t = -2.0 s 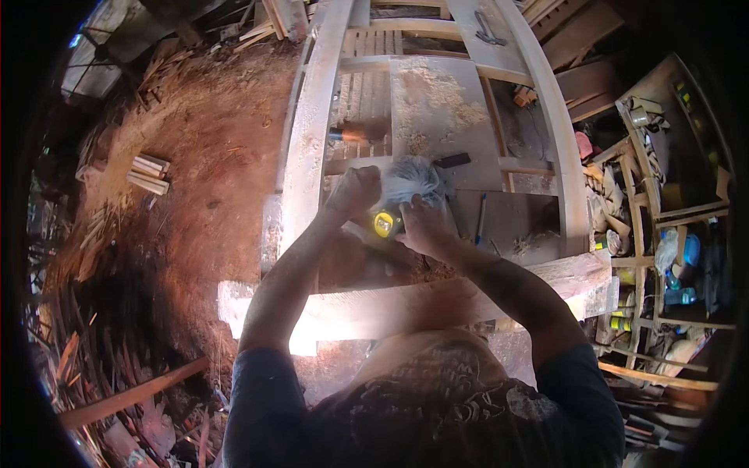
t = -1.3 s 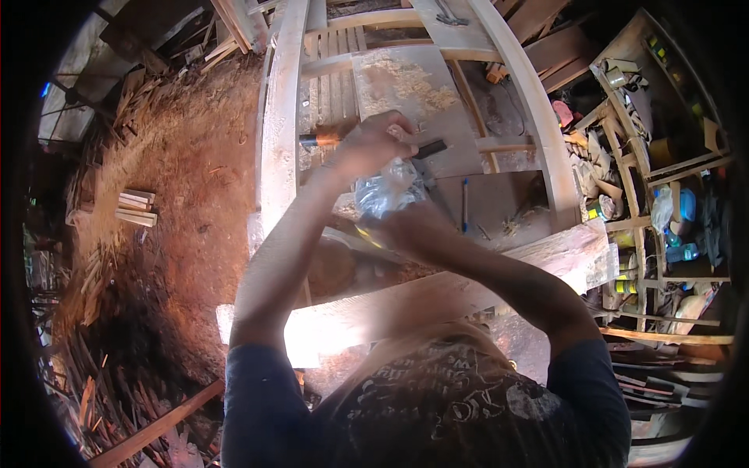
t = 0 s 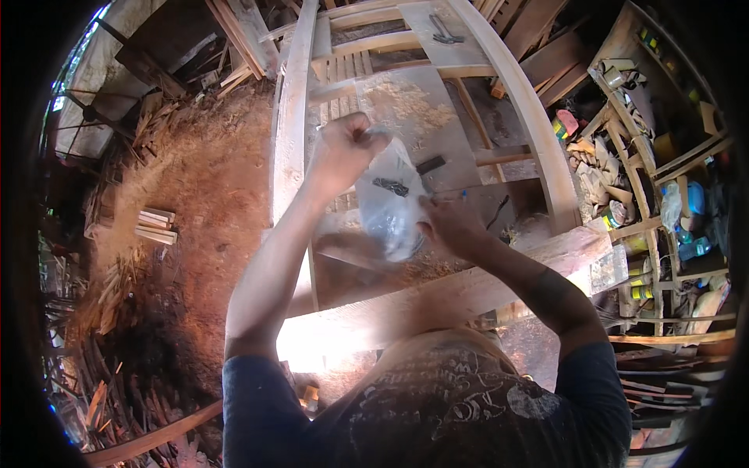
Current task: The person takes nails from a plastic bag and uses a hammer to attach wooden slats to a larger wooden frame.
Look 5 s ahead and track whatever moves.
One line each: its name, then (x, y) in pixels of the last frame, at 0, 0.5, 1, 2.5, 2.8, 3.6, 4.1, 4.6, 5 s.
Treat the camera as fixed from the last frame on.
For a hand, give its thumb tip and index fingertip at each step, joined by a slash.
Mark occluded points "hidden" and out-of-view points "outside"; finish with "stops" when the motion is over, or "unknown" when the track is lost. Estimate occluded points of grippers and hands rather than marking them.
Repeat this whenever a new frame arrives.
clear plastic bag: (390, 201) (396, 222) (382, 222) (338, 103) (329, 101) (321, 131) hidden hidden hidden
bunch of dark nails: hidden hidden hidden (387, 63) (409, 67) (411, 137) (412, 144) (422, 144) (422, 144)
left hand: (382, 137)/(373, 145) (386, 174)/(387, 176) (360, 180)/(357, 183) (297, 5)/(309, 8) (295, 39)/(298, 40) (287, 83)/(288, 85) (336, 126)/(330, 133) (354, 166)/(352, 172) (385, 174)/(387, 176)
right hand: (422, 223)/(422, 199) (367, 217)/(371, 208) (342, 190)/(342, 180) (389, 57)/(383, 59) (416, 58)/(411, 63) (409, 129)/(410, 132) (416, 144)/(417, 136) (426, 130)/(431, 129) (443, 121)/(445, 122)

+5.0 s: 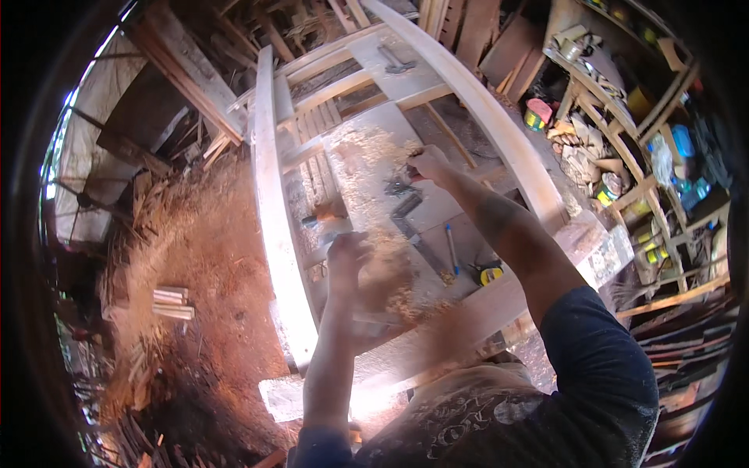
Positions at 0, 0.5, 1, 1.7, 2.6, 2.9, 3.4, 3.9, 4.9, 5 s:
claw hammer with wooden handle: (394, 61) (394, 61) (394, 61) (394, 61) (385, 77) (383, 81) (369, 64) (567, 143) (651, 263) (651, 250)
left hand: (359, 238)/(362, 238) (539, 287)/(554, 278) (634, 268)/(642, 280) (614, 176)/(616, 173) (565, 149)/(565, 146) (577, 142)/(574, 143) (617, 233)/(617, 228) (573, 271)/(570, 275) (569, 274)/(566, 271) (569, 278)/(567, 274)
right hand: (404, 163)/(407, 163) (561, 302)/(559, 299) (667, 273)/(667, 262) (633, 192)/(623, 180) (380, 71)/(374, 71) (370, 79)/(365, 81) (376, 63)/(373, 62) (567, 148)/(567, 146) (651, 269)/(648, 260) (658, 264)/(653, 251)

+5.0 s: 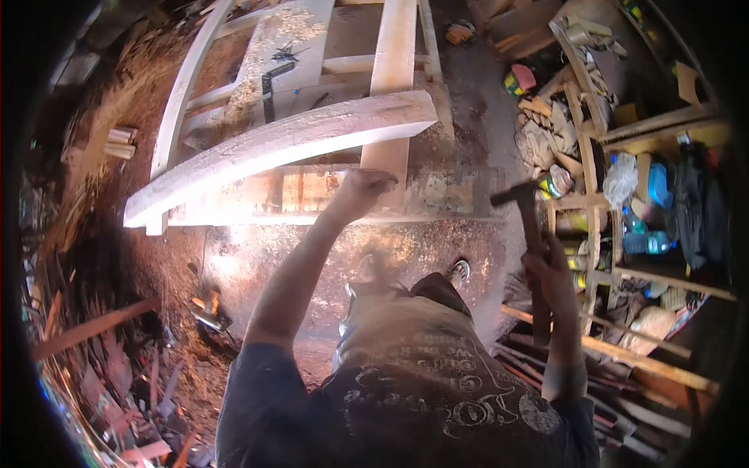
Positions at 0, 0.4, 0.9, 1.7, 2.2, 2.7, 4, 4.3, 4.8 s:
claw hammer with wooden handle: (531, 236) (459, 228) (439, 191) (457, 181) (431, 204) (441, 215) (464, 45) (383, 185) (379, 193)
left hand: (390, 185)/(393, 182) (396, 184)/(403, 181) (400, 188)/(404, 186) (331, 184)/(340, 180) (344, 188)/(347, 190) (366, 183)/(369, 181) (354, 160)/(357, 169) (382, 151)/(375, 160) (378, 150)/(371, 156)
right hand: (528, 255)/(531, 238) (464, 262)/(470, 261) (453, 226)/(465, 216) (458, 226)/(467, 215) (436, 234)/(449, 231) (443, 242)/(452, 242) (440, 151)/(456, 150) (417, 205)/(433, 195) (410, 217)/(425, 209)

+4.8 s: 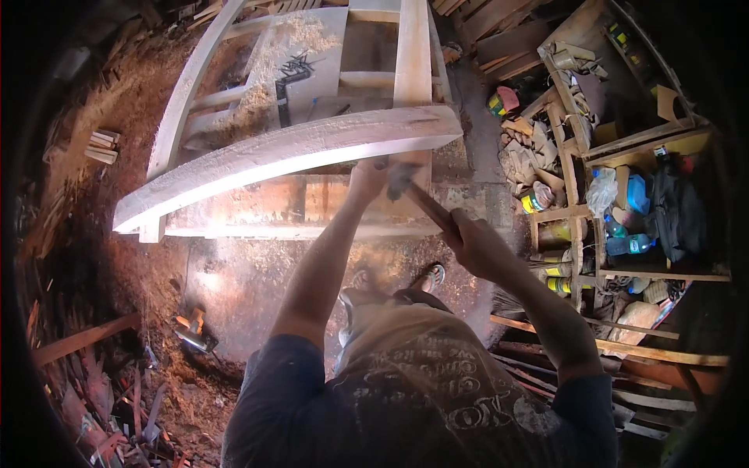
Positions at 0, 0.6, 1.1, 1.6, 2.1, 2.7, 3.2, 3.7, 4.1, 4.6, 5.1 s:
claw hammer with wooden handle: (426, 202) (508, 166) (474, 176) (501, 146) (477, 58) (463, 85) (471, 74) (463, 98) (501, 106) (495, 133) (495, 130)
left hand: (394, 165)/(383, 170) (340, 188)/(348, 189) (399, 140)/(398, 144) (412, 127)/(405, 127) (422, 129)/(415, 124) (431, 115)/(422, 130) (374, 132)/(370, 129) (367, 132)/(364, 133) (367, 139)/(367, 135) (415, 129)/(414, 133) (404, 122)/(396, 134)
right hand: (450, 225)/(460, 218) (506, 180)/(504, 184) (496, 198)/(491, 196) (517, 159)/(515, 163) (505, 81)/(501, 75) (488, 93)/(487, 84) (499, 75)/(494, 67) (490, 98)/(487, 90) (514, 123)/(512, 124) (509, 147)/(508, 149) (509, 143)/(508, 148)

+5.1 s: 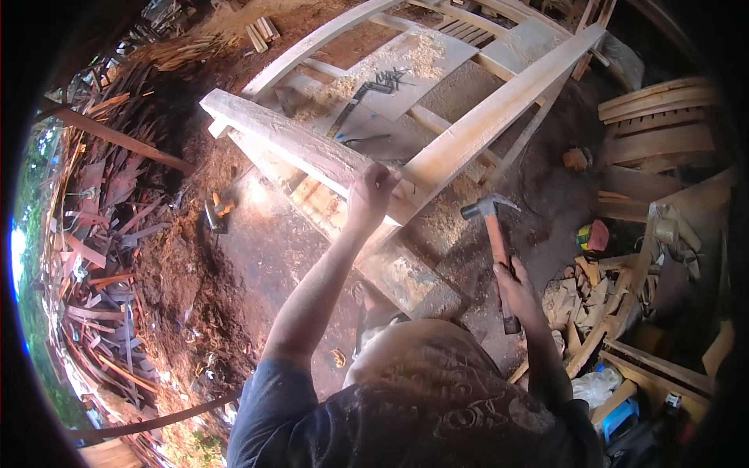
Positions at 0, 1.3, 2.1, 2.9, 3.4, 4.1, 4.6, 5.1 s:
claw hammer with wooden handle: (496, 243) (488, 239) (496, 242) (475, 222) (423, 194) (436, 190) (433, 206) (442, 210)
left hand: (393, 174)/(386, 181) (366, 170)/(367, 173) (387, 201)/(387, 197) (387, 210)/(392, 202) (382, 213)/(391, 205) (381, 205)/(389, 196) (365, 149)/(368, 146) (367, 154)/(369, 156)
right hand: (499, 266)/(498, 270) (488, 264)/(490, 267) (493, 267)/(495, 271) (485, 260)/(490, 257) (455, 248)/(464, 216) (467, 230)/(478, 209) (466, 235)/(482, 224) (455, 257)/(475, 248)

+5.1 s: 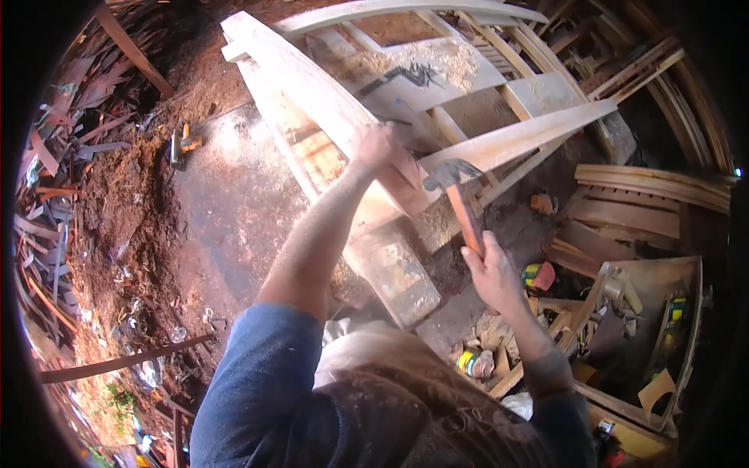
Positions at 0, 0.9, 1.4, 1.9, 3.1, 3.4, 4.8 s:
claw hammer with wooden handle: (462, 211) (309, 166) (226, 125) (258, 76) (219, 70) (213, 84) (236, 12)
left hand: (388, 133)/(387, 136) (216, 273)/(220, 274) (175, 213)/(177, 219) (177, 76)/(188, 70) (241, 29)/(243, 30) (250, 47)/(255, 48) (249, 45)/(253, 47)
right hand: (464, 256)/(482, 254) (297, 196)/(302, 202) (223, 146)/(232, 144) (241, 89)/(247, 93) (202, 78)/(203, 88) (196, 88)/(196, 100) (217, 21)/(219, 31)

